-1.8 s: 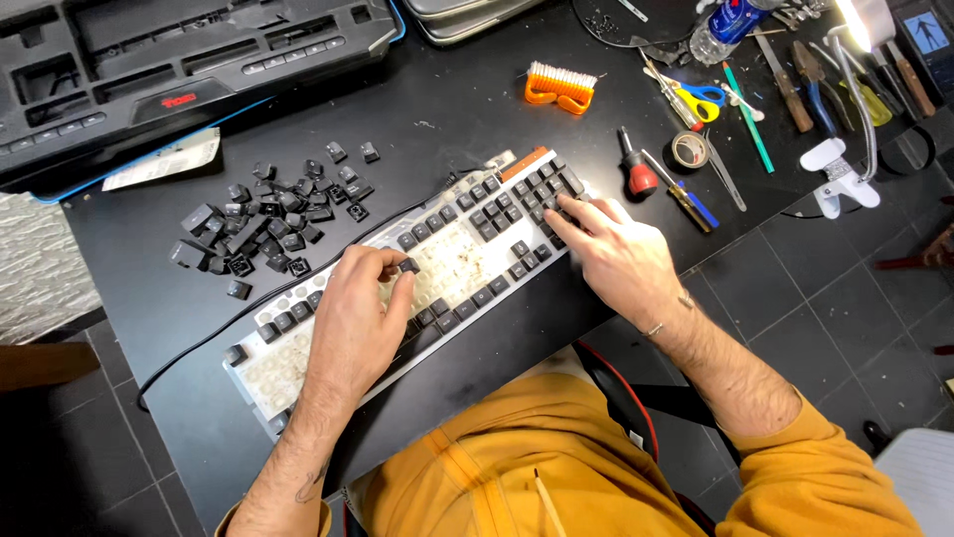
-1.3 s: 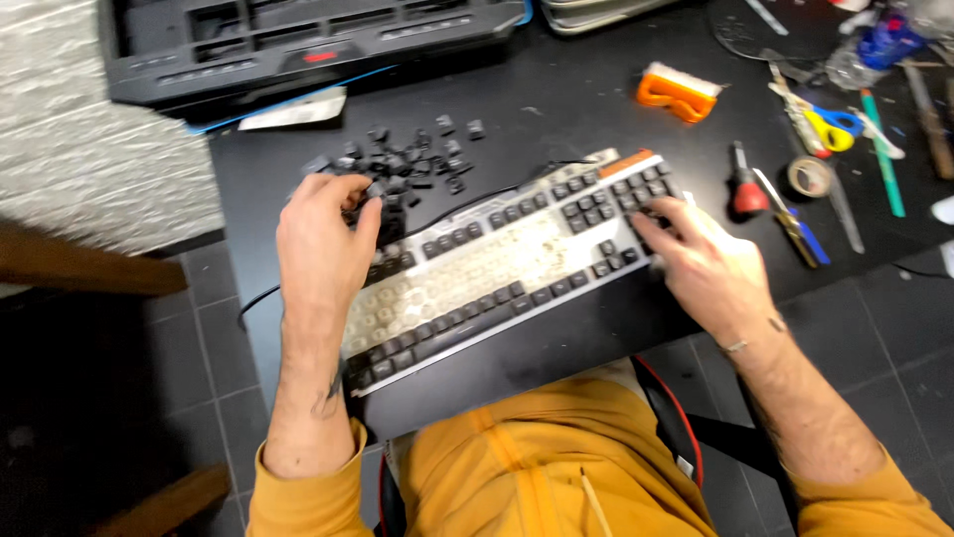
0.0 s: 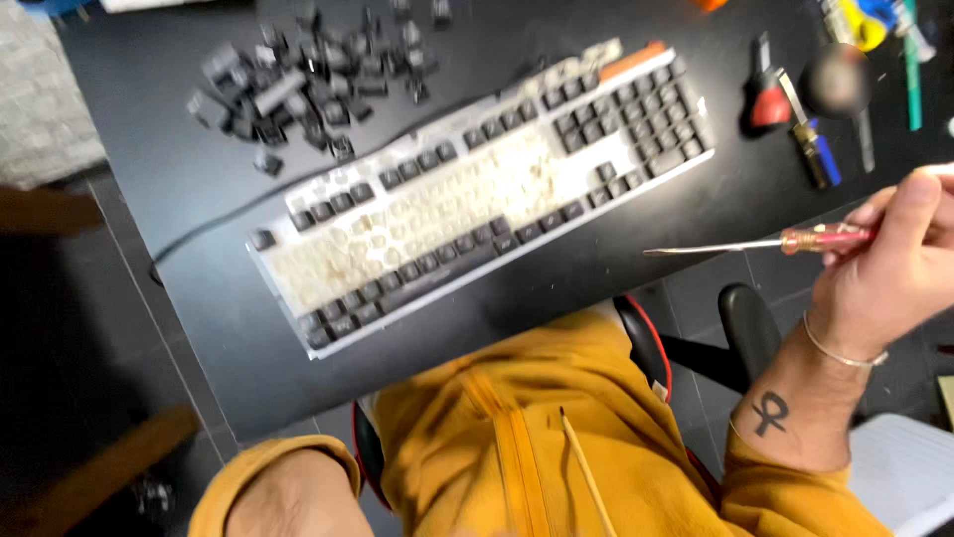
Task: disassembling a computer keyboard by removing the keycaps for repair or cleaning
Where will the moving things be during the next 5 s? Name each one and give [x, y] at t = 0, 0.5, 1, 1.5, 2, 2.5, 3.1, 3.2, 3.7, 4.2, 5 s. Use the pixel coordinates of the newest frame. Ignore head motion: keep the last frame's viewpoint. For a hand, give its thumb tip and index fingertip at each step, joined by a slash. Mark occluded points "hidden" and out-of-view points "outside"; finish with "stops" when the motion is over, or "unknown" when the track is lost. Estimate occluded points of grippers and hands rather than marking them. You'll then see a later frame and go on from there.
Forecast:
red-handled flat screwdriver: [790, 242] [712, 179] [666, 241] [589, 243] [532, 230] [568, 273] [575, 300] [573, 301] [580, 297] [580, 288] [636, 187]
small black keycap: [499, 225] [499, 225] [499, 225] [500, 225] [501, 222] [501, 221] [498, 217] [497, 217] [499, 215] [498, 211] [335, 89]
right hand: [927, 179]/[880, 219] [741, 202]/[756, 192] [690, 246]/[706, 247] [635, 266]/[622, 253] [606, 246]/[557, 237] [625, 314]/[596, 305] [599, 343]/[584, 340] [591, 340]/[581, 339] [591, 322]/[580, 330] [590, 313]/[590, 306] [648, 211]/[660, 194]

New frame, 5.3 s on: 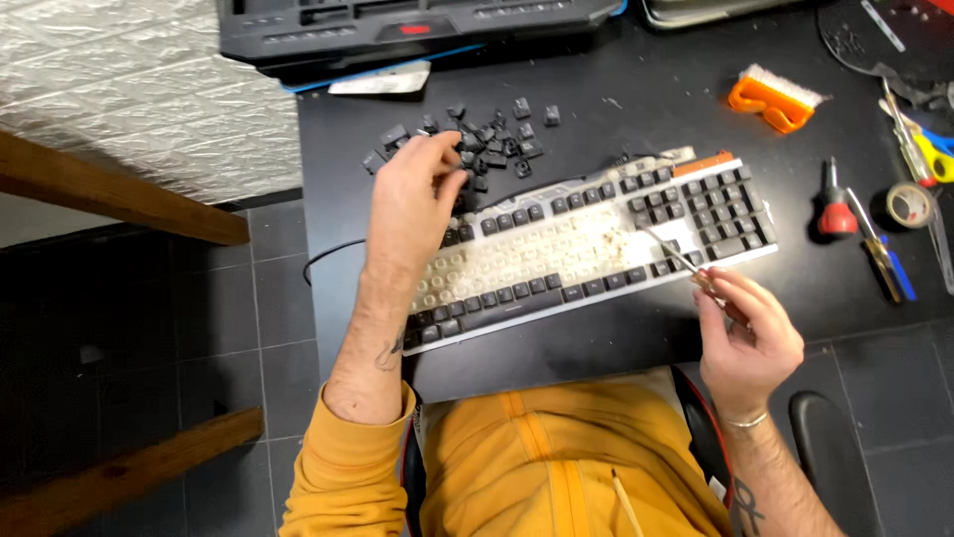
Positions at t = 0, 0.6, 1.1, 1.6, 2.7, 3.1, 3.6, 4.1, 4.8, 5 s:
red-handled flat screwdriver: [698, 274] [632, 300] [588, 263] [594, 325] [646, 327] [673, 273] [661, 279] [636, 310] [565, 273] [558, 289]
small black keycap: [553, 280] [553, 278] [553, 278] [553, 278] [507, 207] [429, 167] hidden hidden hidden hidden
left hand: [459, 172]/[461, 154] [558, 296]/[550, 274] [558, 303]/[548, 274] [558, 298]/[550, 274] [507, 225]/[501, 199] [426, 181]/[425, 158] [408, 198]/[415, 173] [535, 291]/[530, 269] [536, 302]/[529, 274] [535, 302]/[529, 273]
right hand: [703, 288]/[715, 282] [652, 314]/[650, 289] [592, 273]/[587, 256] [617, 355]/[606, 337] [662, 354]/[659, 313] [667, 301]/[679, 277] [661, 300]/[671, 276] [652, 322]/[651, 305] [580, 279]/[597, 282] [619, 306]/[606, 300]

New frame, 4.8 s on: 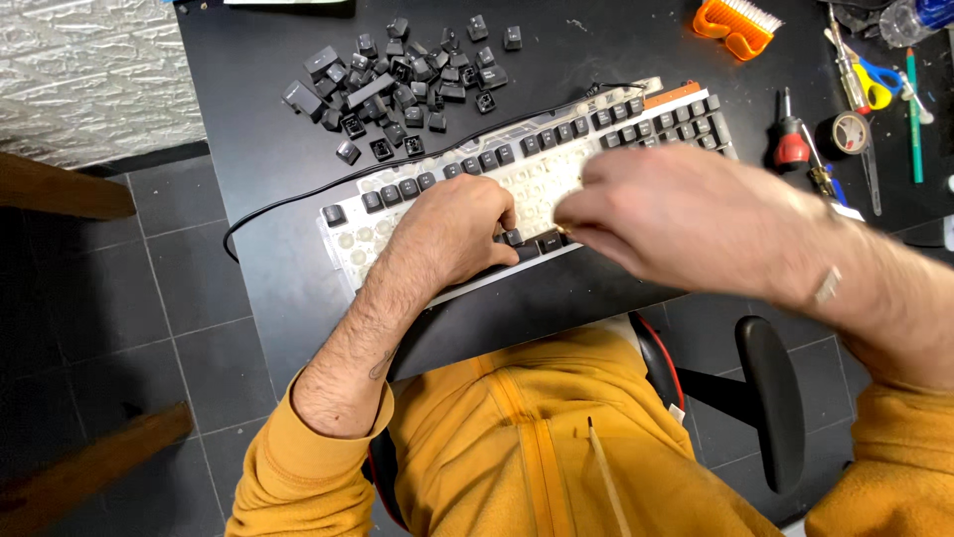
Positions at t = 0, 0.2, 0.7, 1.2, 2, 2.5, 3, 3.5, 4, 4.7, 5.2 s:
red-handled flat screwdriver: [558, 230] [550, 249] [584, 275] [588, 291] [636, 247] [627, 248] [626, 244] [605, 275] [563, 250] [563, 283] [552, 285]
small black keycap: [513, 237] [511, 237] [511, 234] [509, 235] [416, 114] hidden hidden hidden hidden hidden hidden
left hand: [514, 263]/[504, 232] [513, 263]/[504, 232] [514, 248]/[503, 236] [507, 240]/[501, 238] [425, 129]/[421, 108] [453, 123]/[453, 110] [463, 154]/[477, 96] [499, 259]/[491, 229] [502, 269]/[491, 239] stops
right hand: [576, 236]/[591, 237] [618, 262]/[605, 256] [637, 296]/[598, 272] [618, 302]/[599, 296] [647, 269]/[647, 243] [633, 262]/[637, 239] [633, 258]/[636, 236] [628, 281]/[618, 269] [581, 256]/[587, 250] [592, 307]/[580, 283] [597, 310]/[564, 284]

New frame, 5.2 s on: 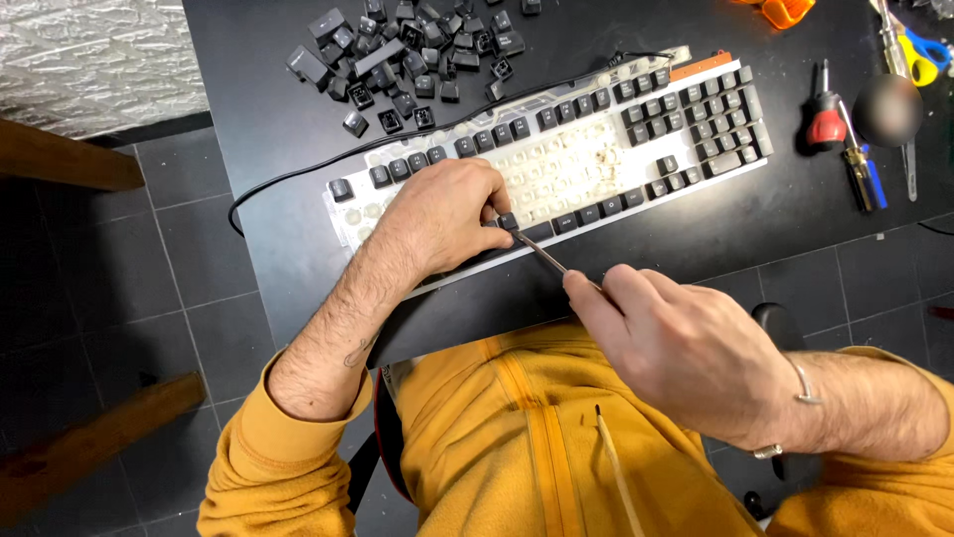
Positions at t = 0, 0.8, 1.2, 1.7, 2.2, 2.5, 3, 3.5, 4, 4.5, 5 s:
red-handled flat screwdriver: [563, 272] [578, 293] [633, 208] [620, 212] [593, 267] [575, 266] [530, 236] [539, 273] [548, 295] [546, 304] [582, 286]
small black keycap: [507, 222] [505, 205] [421, 100] hidden hidden hidden hidden hidden hidden hidden hidden
small black keycap: [487, 235] [487, 235] [487, 235] [487, 235] [486, 233] [486, 231] [487, 233] [486, 232] [486, 230] [485, 229] [444, 147]
left hand: [512, 246]/[499, 221] [509, 217]/[497, 205] [426, 117]/[427, 87] [432, 110]/[448, 77] [481, 249]/[470, 221] [489, 262]/[479, 226] [489, 265]/[475, 230] [487, 264]/[477, 226] [488, 261]/[479, 224] [480, 235]/[476, 232] [446, 161]/[447, 142]
right hand: [610, 299]/[576, 270] [602, 330]/[598, 284] [648, 241]/[651, 205] [633, 242]/[634, 210] [621, 283]/[604, 260] [600, 275]/[588, 259] [542, 236]/[587, 261] [583, 293]/[557, 268] [579, 326]/[564, 295] [564, 338]/[558, 297] [599, 316]/[597, 277]

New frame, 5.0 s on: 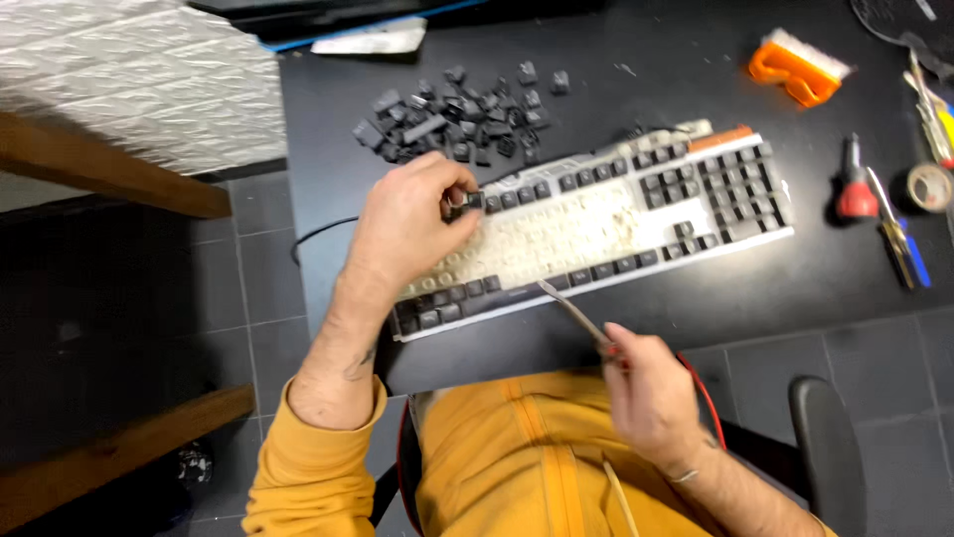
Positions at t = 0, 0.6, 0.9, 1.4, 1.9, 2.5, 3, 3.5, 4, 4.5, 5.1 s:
red-handled flat screwdriver: [596, 334] [594, 303] [605, 287] [631, 290] [581, 295] [523, 275] [547, 315] [566, 332] [576, 326] [601, 318] [531, 294]
small black keycap: [492, 283] [492, 283] [492, 283] [505, 272] [501, 269] [502, 269] [500, 268] [504, 267] [396, 140] hidden hidden
left hand: [473, 212]/[474, 196] [457, 124]/[460, 91] [423, 140]/[435, 121] [494, 276]/[478, 265] [504, 294]/[495, 260] [505, 297]/[499, 265] [504, 292]/[499, 264] [498, 270]/[493, 275] [403, 148]/[397, 134] [441, 181]/[444, 188] [488, 297]/[487, 270]
right hand: [612, 365]/[611, 327] [603, 286]/[598, 257] [618, 277]/[614, 246] [627, 305]/[647, 252] [596, 307]/[599, 289] [571, 280]/[588, 284] [592, 351]/[559, 316] [578, 352]/[575, 330] [589, 340]/[582, 325] [601, 331]/[609, 321] [550, 317]/[566, 312]

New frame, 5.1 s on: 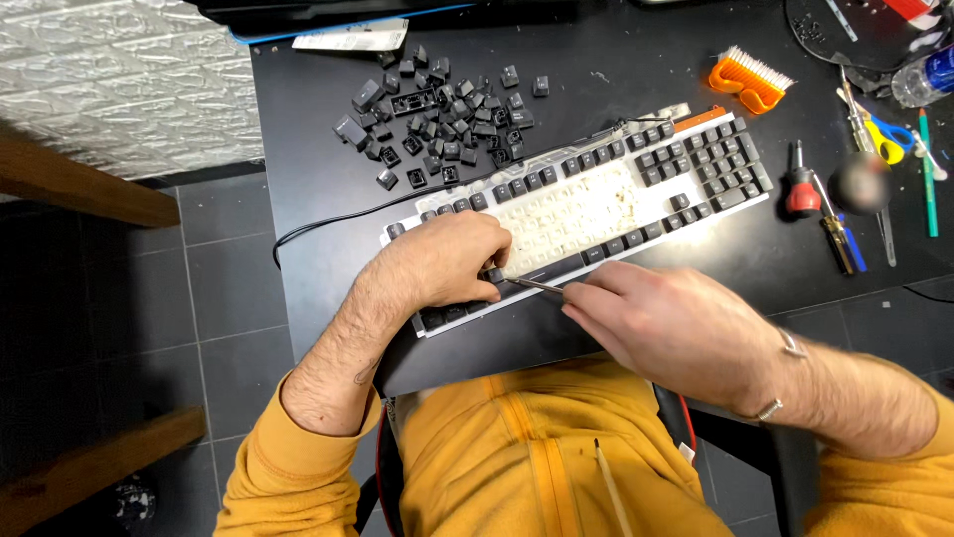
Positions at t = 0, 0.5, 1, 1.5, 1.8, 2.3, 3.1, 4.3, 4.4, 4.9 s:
red-handled flat screwdriver: [552, 289] [535, 283] [520, 280] [524, 284] [541, 294] [562, 322] [582, 330] [609, 301] [603, 307] [544, 295]
left hand: [495, 298]/[493, 270] [496, 297]/[493, 269] [497, 299]/[494, 269] [497, 297]/[493, 269] [495, 297]/[491, 268] [498, 298]/[494, 266] [496, 266]/[501, 260] [423, 143]/[440, 123] [448, 176]/[468, 169] [477, 299]/[474, 271]
right hand: [573, 311]/[587, 306] [555, 302]/[592, 298] [537, 297]/[570, 285] [567, 304]/[574, 303] [577, 315]/[576, 321] [577, 347]/[576, 332] [587, 341]/[592, 335] [616, 311]/[622, 304] [613, 321]/[619, 315] [564, 313]/[557, 297]

